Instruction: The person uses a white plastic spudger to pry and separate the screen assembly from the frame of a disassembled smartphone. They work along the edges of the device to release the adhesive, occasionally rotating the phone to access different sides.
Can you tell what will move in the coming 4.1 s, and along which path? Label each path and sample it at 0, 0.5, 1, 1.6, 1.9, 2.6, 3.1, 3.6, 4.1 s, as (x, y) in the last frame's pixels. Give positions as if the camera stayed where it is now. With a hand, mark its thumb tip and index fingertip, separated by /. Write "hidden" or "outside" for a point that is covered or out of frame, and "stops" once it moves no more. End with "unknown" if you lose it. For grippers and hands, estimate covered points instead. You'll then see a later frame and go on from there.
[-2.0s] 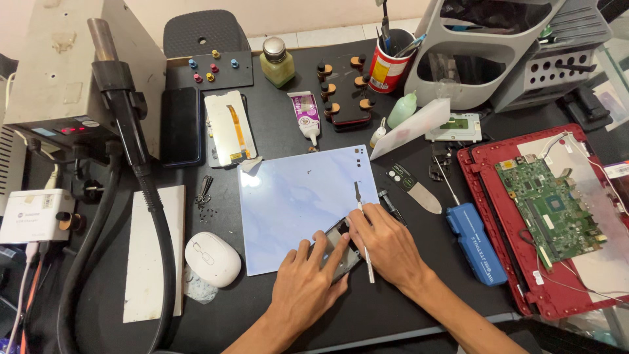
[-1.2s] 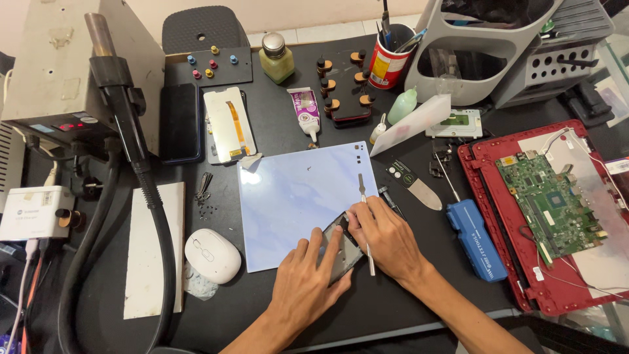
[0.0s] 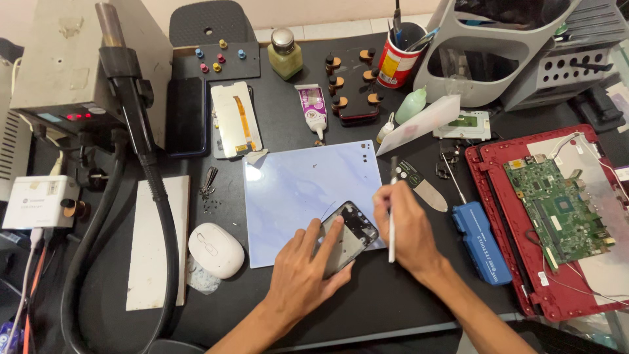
disassembled smartphone frame: (340, 240) (344, 246) (327, 235) stops
white-handled spudger blade tool: (392, 211) (415, 193) (419, 198) (386, 241) (372, 250) (371, 241) (372, 241) (381, 242) (380, 245)
left hand: (347, 268)/(336, 217) (353, 274)/(341, 220) (338, 261)/(325, 210) (334, 259)/(322, 209) stops
right hand: (375, 201)/(382, 199) (396, 180)/(407, 183) (402, 181)/(404, 176) (368, 229)/(371, 216) (351, 237)/(357, 228) (351, 226)/(355, 219) (349, 226)/(354, 221) (356, 228)/(362, 220) (357, 228)/(360, 220)

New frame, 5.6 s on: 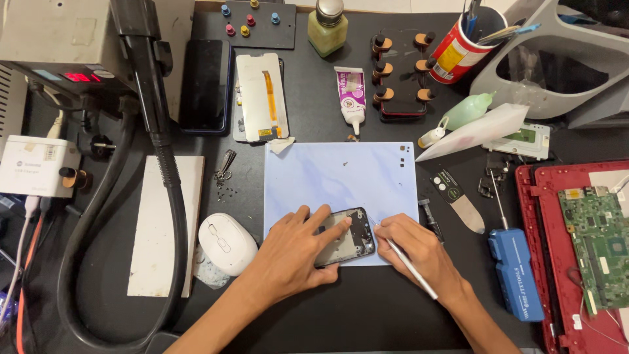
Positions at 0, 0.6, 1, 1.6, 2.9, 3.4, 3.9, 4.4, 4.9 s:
disassembled smartphone frame: (334, 240) (338, 250) (340, 251) (341, 252) (340, 250) (345, 253) (340, 248) (336, 248) (345, 252)
white-handled spudger blade tool: (405, 260) (402, 273) (406, 272) (409, 274) (408, 262) (402, 278) (401, 269) (404, 259) (407, 272)
left hand: (330, 275)/(344, 222) (340, 284)/(350, 232) (342, 283)/(349, 231) (344, 285)/(349, 232) (341, 283)/(347, 232) (351, 289)/(351, 233) (339, 284)/(345, 230) (333, 285)/(344, 230) (349, 286)/(349, 231)
right hand: (379, 242)/(381, 232) (377, 252)/(383, 245) (378, 251)/(387, 244) (380, 252)/(390, 246) (385, 244)/(389, 235) (376, 251)/(383, 242) (376, 248)/(380, 235) (380, 245)/(382, 235) (380, 246)/(386, 236)

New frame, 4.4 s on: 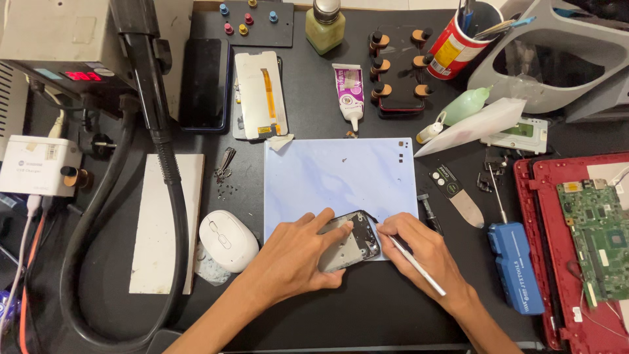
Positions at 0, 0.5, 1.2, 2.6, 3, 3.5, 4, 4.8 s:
disassembled smartphone frame: (338, 244) (348, 248) (339, 243) (337, 243) (334, 242) (330, 240) (352, 206) (374, 257)
white-handled spudger blade tool: (406, 255) (409, 267) (407, 253) (405, 257) (413, 243) (422, 239) (447, 232) (424, 239)
left hand: (336, 280)/(346, 226) (351, 282)/(351, 226) (335, 279)/(344, 227) (333, 279)/(344, 226) (328, 276)/(342, 226) (322, 272)/(347, 223) (348, 241)/(320, 192) (394, 281)/(393, 215)
right hand: (382, 241)/(384, 231) (382, 242)/(388, 231) (384, 238)/(383, 228) (379, 239)/(382, 231) (382, 233)/(383, 226) (395, 221)/(385, 211) (409, 211)/(403, 205) (396, 218)/(392, 215)

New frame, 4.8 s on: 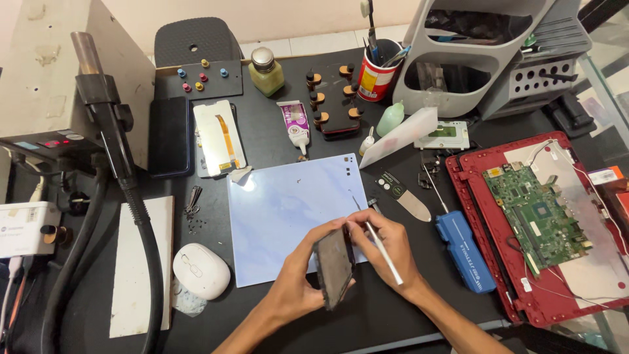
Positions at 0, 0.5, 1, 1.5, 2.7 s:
disassembled smartphone frame: (333, 265) (337, 278) (322, 272) (313, 262) (303, 246)
white-handled spudger blade tool: (377, 242) (367, 248) (373, 248) (380, 240) (405, 237)
left hand: (352, 284)/(339, 223) (353, 286)/(336, 231) (352, 290)/(328, 231) (348, 283)/(323, 226) (316, 284)/(323, 219)
right hand: (350, 227)/(347, 225) (347, 233)/(348, 225) (352, 230)/(354, 224) (360, 224)/(365, 224) (385, 210)/(378, 205)

